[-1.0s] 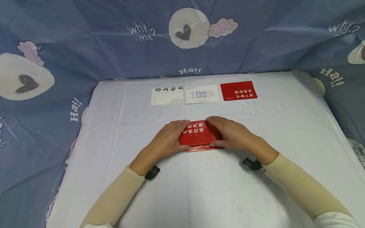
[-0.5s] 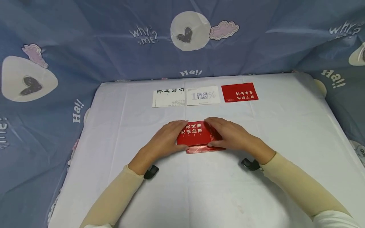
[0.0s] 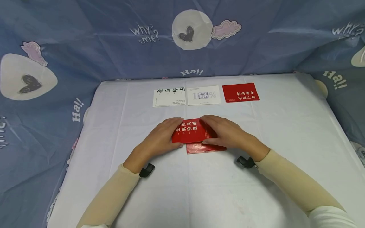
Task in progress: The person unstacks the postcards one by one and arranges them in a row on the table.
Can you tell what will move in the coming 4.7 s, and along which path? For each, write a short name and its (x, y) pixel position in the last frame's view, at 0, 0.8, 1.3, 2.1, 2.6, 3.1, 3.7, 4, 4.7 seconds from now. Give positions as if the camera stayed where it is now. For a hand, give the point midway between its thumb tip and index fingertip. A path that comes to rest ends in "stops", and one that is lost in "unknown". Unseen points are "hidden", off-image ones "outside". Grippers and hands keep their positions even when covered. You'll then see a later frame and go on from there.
red postcard with a block of bold white characters: (191, 131) (185, 128) (181, 126) (176, 124) (172, 122) (170, 120) stops
left hand: (179, 132) (173, 129) (169, 128) (164, 126) (160, 123) (158, 121) (157, 119) (157, 119) (160, 119)
right hand: (198, 131) (192, 127) (189, 126) (184, 124) (180, 122) stops

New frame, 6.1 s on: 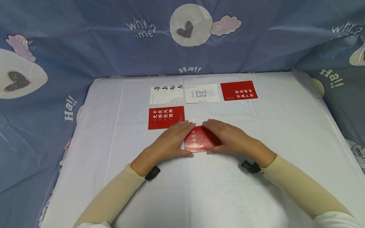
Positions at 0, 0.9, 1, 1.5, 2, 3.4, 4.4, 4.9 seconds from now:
red patterned postcard with one line of small characters: (204, 139) (204, 139) (204, 139) (204, 139) (205, 140) (206, 142) (207, 135) (206, 126)
right hand: (201, 139) (207, 140) (207, 140) (207, 140) (207, 141) (209, 143) (210, 136) (211, 126)

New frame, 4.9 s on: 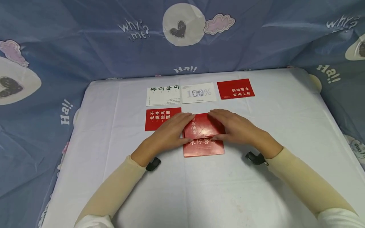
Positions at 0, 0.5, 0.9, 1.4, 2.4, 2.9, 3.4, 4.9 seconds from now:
red patterned postcard with one line of small characters: (203, 125) (203, 120) (203, 117) stops
left hand: (190, 128) (189, 122) (189, 119) (188, 116) (188, 117) (188, 117) (188, 118) (189, 146)
right hand: (207, 126) (207, 120) (206, 117) (205, 115) unknown

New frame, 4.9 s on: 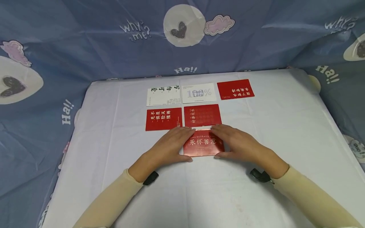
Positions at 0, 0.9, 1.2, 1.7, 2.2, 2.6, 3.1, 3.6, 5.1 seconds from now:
red postcard with four large gold characters: (204, 142) (204, 143) (204, 143) (204, 144) (204, 143) (206, 142) (210, 140) (215, 138) (234, 126)
left hand: (190, 146) (189, 147) (189, 146) (189, 146) (190, 145) (191, 144) (197, 142) (201, 140) (221, 128)
right hand: (210, 144) (210, 145) (210, 144) (211, 144) (211, 144) (212, 143) (216, 141) (222, 138) (240, 127)

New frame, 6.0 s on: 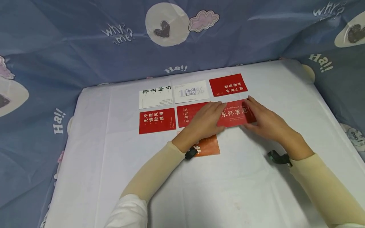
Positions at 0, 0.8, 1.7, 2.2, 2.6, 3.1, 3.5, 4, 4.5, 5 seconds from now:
left hand: (221, 116) (224, 109) (224, 111) (223, 112) (217, 113) (196, 130) (185, 145) stops
right hand: (241, 114) (242, 108) (241, 108) (241, 108) (240, 107) (223, 123) (211, 136) (206, 144) stops

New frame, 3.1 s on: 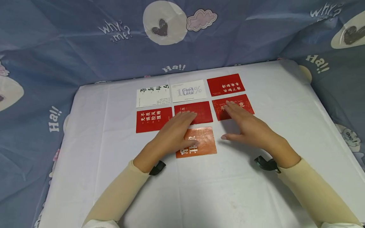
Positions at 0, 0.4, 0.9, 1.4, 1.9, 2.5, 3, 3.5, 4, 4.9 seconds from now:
orange postcard with white characters: (196, 142) (196, 142) (195, 142) (196, 142) (196, 142) (195, 142) (189, 140) (178, 142) (167, 145) (155, 147)
left hand: (194, 129) (182, 144) (179, 145) (179, 146) (180, 145) (179, 145) (172, 144) (161, 145) (151, 148) unknown
right hand: (220, 122) (209, 136) (203, 143) (203, 143) (203, 143) (203, 142) (197, 141) (186, 142) (174, 145) (162, 147)

